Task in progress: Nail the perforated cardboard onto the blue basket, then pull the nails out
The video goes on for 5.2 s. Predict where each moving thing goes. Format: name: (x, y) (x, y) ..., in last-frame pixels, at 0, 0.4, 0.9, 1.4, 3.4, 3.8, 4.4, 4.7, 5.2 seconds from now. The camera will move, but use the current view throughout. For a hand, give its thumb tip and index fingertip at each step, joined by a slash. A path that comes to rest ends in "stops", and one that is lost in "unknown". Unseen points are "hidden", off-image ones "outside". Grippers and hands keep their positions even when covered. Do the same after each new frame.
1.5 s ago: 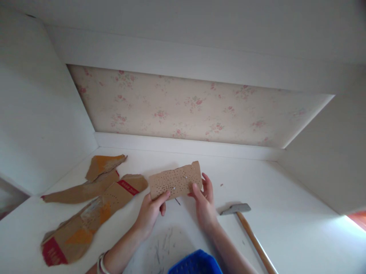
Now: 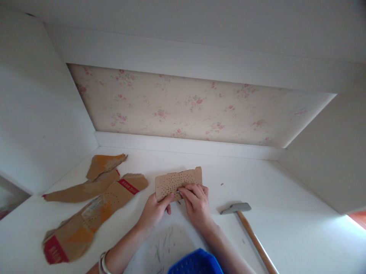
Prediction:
perforated cardboard piece: (178, 182) (181, 184) (155, 172) (159, 172) outside outside (198, 240) stops
left hand: (175, 194)/(171, 205) (176, 195)/(173, 205) (156, 183)/(152, 180) (158, 183)/(156, 188) unknown
right hand: (184, 193)/(178, 192) (183, 195)/(177, 194) (182, 196)/(178, 196) (170, 202)/(167, 202) outside/(242, 259) outside/(228, 261) (244, 246)/(231, 232) (280, 260)/(260, 251) unknown

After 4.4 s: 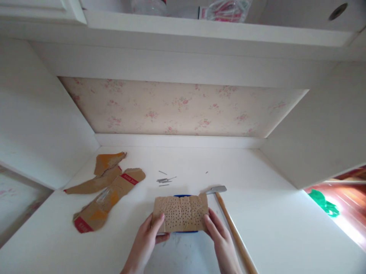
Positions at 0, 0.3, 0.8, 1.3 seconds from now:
left hand: (165, 213)/(165, 213) (148, 199)/(144, 215) (172, 177)/(170, 178) (176, 180)/(177, 175)
right hand: (209, 214)/(205, 207) (230, 221)/(222, 217) unknown

